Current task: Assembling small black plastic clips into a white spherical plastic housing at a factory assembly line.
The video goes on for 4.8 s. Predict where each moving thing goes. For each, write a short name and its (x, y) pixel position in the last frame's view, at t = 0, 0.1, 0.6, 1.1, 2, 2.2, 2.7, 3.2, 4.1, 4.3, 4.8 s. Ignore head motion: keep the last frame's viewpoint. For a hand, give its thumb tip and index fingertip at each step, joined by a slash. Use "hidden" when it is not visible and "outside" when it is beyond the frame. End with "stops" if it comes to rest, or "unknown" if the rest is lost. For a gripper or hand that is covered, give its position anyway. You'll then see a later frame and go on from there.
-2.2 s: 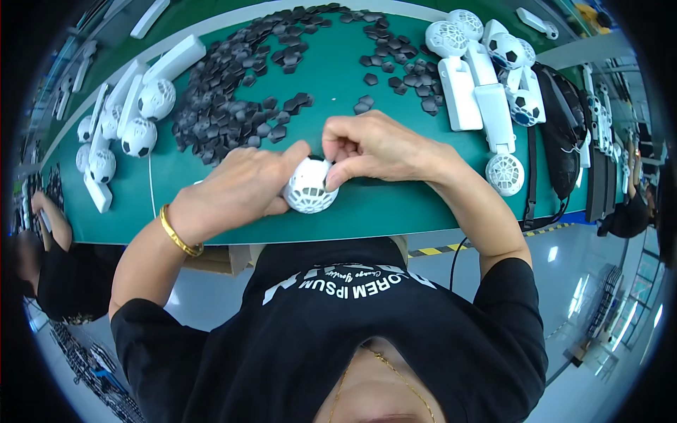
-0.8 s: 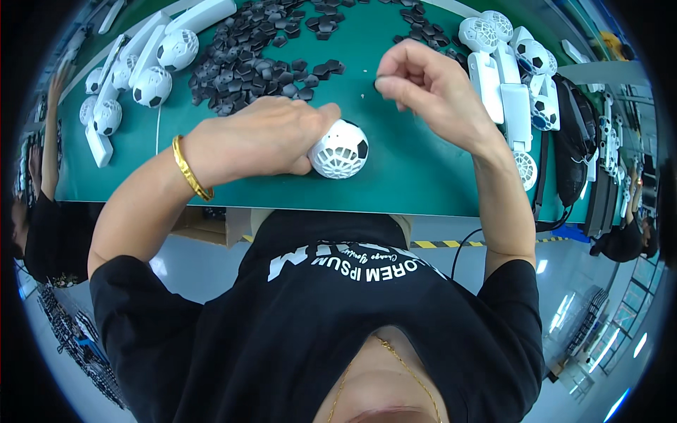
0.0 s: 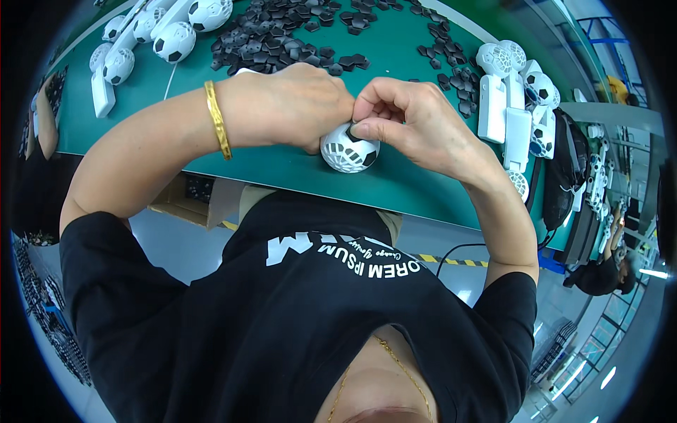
white soccer-ball handheld fan: (342, 144) (339, 143) (343, 138) (340, 129) (357, 84) outside outside outside hidden hidden hidden
white soccer-ball handheld fan: hidden hidden hidden hidden hidden hidden outside outside (336, 129) (335, 137) (329, 140)
black pentagon clip: (352, 133) (348, 137) (356, 149) (361, 134) hidden hidden hidden hidden hidden hidden hidden
left hand: (312, 135)/(316, 116) (307, 137)/(311, 117) (309, 140)/(315, 119) (317, 127)/(343, 97) (370, 64)/(401, 23) outside outside outside (361, 125)/(362, 98) (364, 137)/(357, 89) (354, 131)/(340, 89)
right hand: (357, 130)/(360, 120) (352, 135)/(353, 125) (357, 142)/(357, 131) (361, 133)/(359, 123) (412, 81)/(416, 70) (432, 80)/(437, 75) (401, 108)/(407, 104) (418, 93)/(417, 89) (436, 65)/(438, 61) (443, 59)/(441, 58) (416, 69)/(415, 76)

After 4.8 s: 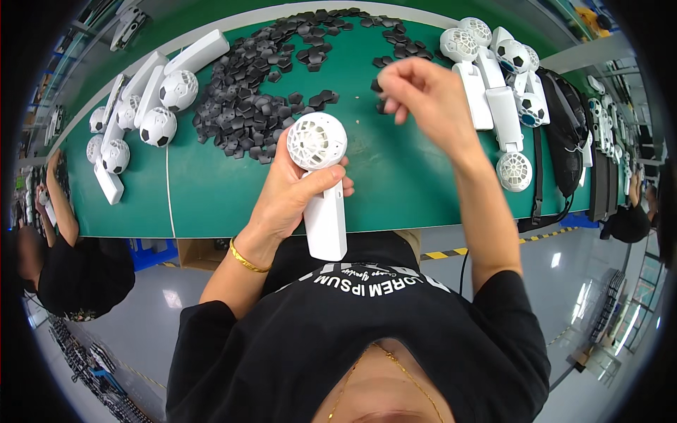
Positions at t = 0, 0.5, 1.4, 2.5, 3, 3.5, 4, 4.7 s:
white soccer-ball handheld fan: (322, 182) (323, 180) (324, 182) (321, 189) (323, 194) (295, 191) (296, 196) (316, 186)
black pentagon clip: (377, 85) (331, 146) (336, 156) (348, 171) (354, 190) (325, 181) hidden hidden
black pentagon clip: hidden (410, 86) (413, 85) (348, 141) (352, 154) (317, 147) (333, 157) hidden
black pentagon clip: hidden hidden hidden hidden hidden hidden (308, 84) (344, 155)
left hand: (341, 168)/(320, 129) (340, 161)/(315, 126) (343, 170)/(316, 130) (346, 190)/(320, 133) (344, 203)/(329, 140) (320, 197)/(296, 140) (320, 196)/(301, 144) (328, 201)/(326, 150)
right hand: (383, 87)/(385, 92) (337, 146)/(347, 151) (423, 86)/(427, 81) (345, 130)/(350, 133) (348, 151)/(358, 148) (319, 115)/(321, 105) (318, 105)/(320, 99) (335, 147)/(340, 144)

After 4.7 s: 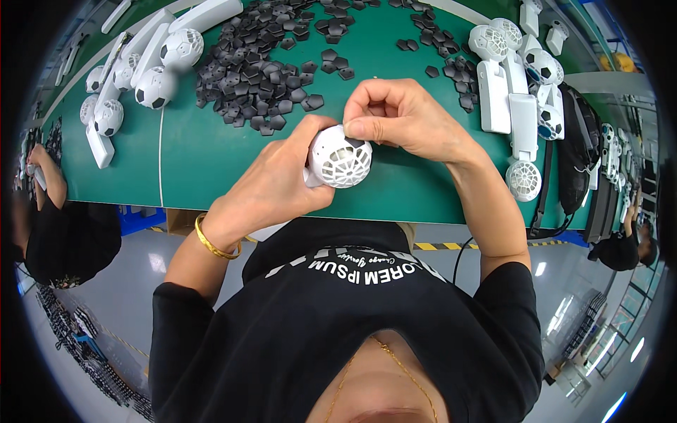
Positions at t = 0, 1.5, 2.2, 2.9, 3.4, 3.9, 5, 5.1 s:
white soccer-ball handheld fan: (323, 171) (340, 170) (340, 171) outside outside stops
white soccer-ball handheld fan: hidden hidden hidden outside outside outside (285, 173) (280, 171)
black pentagon clip: (354, 139) (369, 142) hidden hidden hidden hidden hidden hidden
left hand: (330, 185)/(334, 130) (311, 166)/(320, 145) (311, 161)/(310, 147) outside outside outside (314, 173)/(299, 121) (312, 171)/(297, 121)
right hand: (346, 129)/(351, 127) (373, 151)/(377, 149) (354, 156)/(363, 138) (396, 97)/(398, 94) (380, 113)/(384, 112) (445, 82)/(449, 63) (353, 73)/(348, 54) (358, 68)/(355, 54)

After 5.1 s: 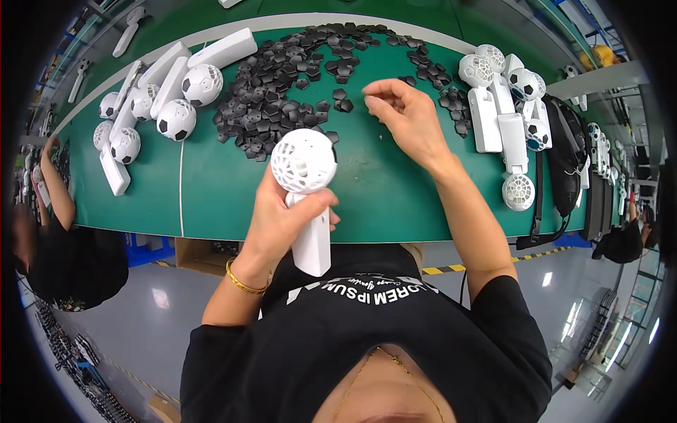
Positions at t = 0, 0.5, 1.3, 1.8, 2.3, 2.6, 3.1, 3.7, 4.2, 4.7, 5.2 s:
white soccer-ball handheld fan: (308, 198) (305, 195) (321, 198) (324, 198) (324, 199) (328, 199) (331, 199) (333, 204) (333, 207) (331, 208) (327, 206)
black pentagon clip: hidden (339, 95) (341, 149) (336, 166) (329, 173) (330, 174) (336, 182) (355, 188) (357, 198) (359, 203) (356, 196)
black pentagon clip: hidden hidden (429, 105) (429, 105) (429, 105) (429, 105) (426, 104) (371, 156) (362, 168) (361, 173) (357, 165)
left hand: (333, 198)/(314, 154) (328, 190)/(310, 153) (345, 187)/(318, 148) (340, 178)/(302, 144) (335, 187)/(305, 147) (336, 191)/(309, 148) (340, 197)/(313, 146) (350, 202)/(330, 142) (352, 211)/(336, 151) (350, 214)/(333, 156) (349, 212)/(329, 152)
right hand: (366, 104)/(362, 91) (342, 93)/(347, 89) (349, 141)/(352, 150) (343, 162)/(348, 168) (334, 162)/(348, 161) (337, 169)/(348, 163) (431, 104)/(439, 100) (374, 144)/(376, 145) (358, 155)/(363, 157) (340, 136)/(344, 128) (332, 109)/(325, 103)

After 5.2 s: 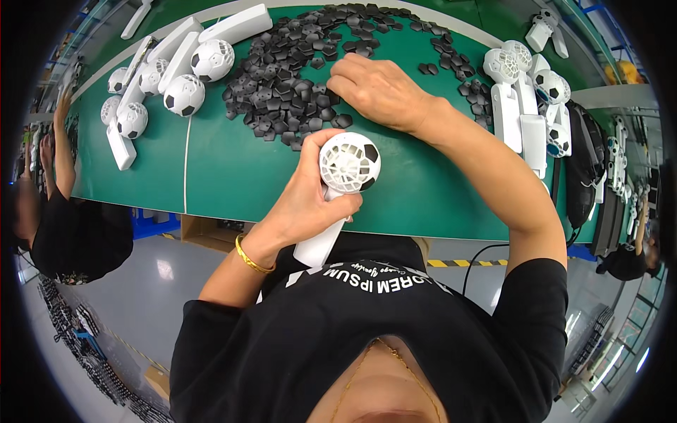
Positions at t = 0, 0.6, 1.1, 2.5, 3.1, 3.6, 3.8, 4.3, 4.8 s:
white soccer-ball handheld fan: (335, 194) (336, 192) (345, 195) (341, 195) (349, 171) (348, 171) (347, 173) (364, 172) (361, 178)
black pentagon clip: (370, 152) (374, 150) (400, 180) (397, 188) hidden hidden hidden hidden hidden
black pentagon clip: hidden (336, 69) (391, 158) (380, 163) (389, 159) (391, 162) (391, 163) hidden hidden
black pentagon clip: hidden hidden hidden hidden (433, 76) (433, 79) (431, 79) (376, 167) hidden
left hand: (358, 200)/(342, 136) (359, 196)/(343, 134) (367, 206)/(368, 155) (359, 217)/(367, 161) (346, 184)/(344, 153) (341, 185)/(340, 157) (342, 186)/(339, 158) (337, 182)/(332, 165) (338, 180)/(332, 168)
right hand: (348, 92)/(341, 85) (336, 72)/(340, 64) (388, 146)/(388, 147) (434, 65)/(433, 57) (437, 77)/(446, 75) (442, 71)/(447, 68) (436, 74)/(441, 70) (375, 159)/(388, 157) (373, 173)/(385, 153)

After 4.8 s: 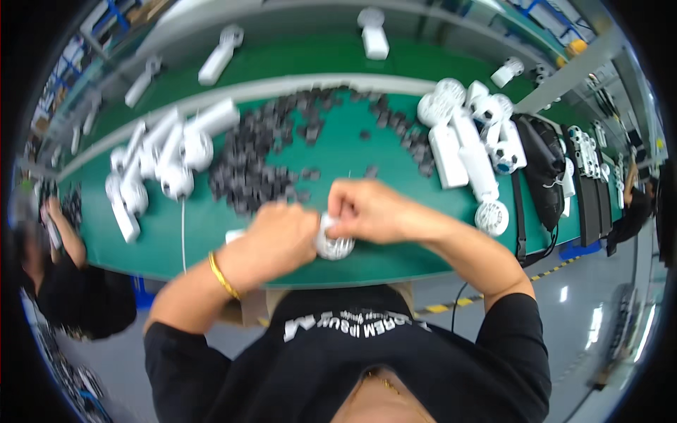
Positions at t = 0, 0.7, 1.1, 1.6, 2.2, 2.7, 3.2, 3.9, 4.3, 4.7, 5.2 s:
white soccer-ball handheld fan: (326, 238) (322, 38) (325, 37) (325, 37) (325, 37) hidden hidden hidden hidden hidden hidden
white soccer-ball handheld fan: (372, 34) (372, 34) (372, 34) (397, 58) (292, 130) (304, 213) (321, 227) (324, 228) (324, 227) (323, 226) (321, 232)
black pentagon clip: (365, 135) (365, 135) (365, 135) (365, 135) (367, 133) (370, 132) (334, 195) (322, 196) (324, 195) (323, 194) (325, 206)
left hand: (305, 242)/(300, 233) (336, 44)/(323, 29) (424, 42)/(407, 16) (407, 44)/(398, 32) (275, 91)/(334, 95) (301, 194)/(314, 175) (340, 213)/(327, 191) (330, 209)/(310, 186) (329, 210)/(309, 187) (330, 211)/(309, 187) (331, 221)/(311, 190)
right hand: (331, 232)/(338, 213) (361, 196)/(364, 193) (359, 207)/(363, 203) (359, 199)/(364, 195) (376, 137)/(377, 129) (370, 131)/(374, 125) (340, 186)/(343, 193) (328, 195)/(334, 195) (330, 192)/(336, 192) (327, 193)/(336, 198) (324, 175)/(337, 180)

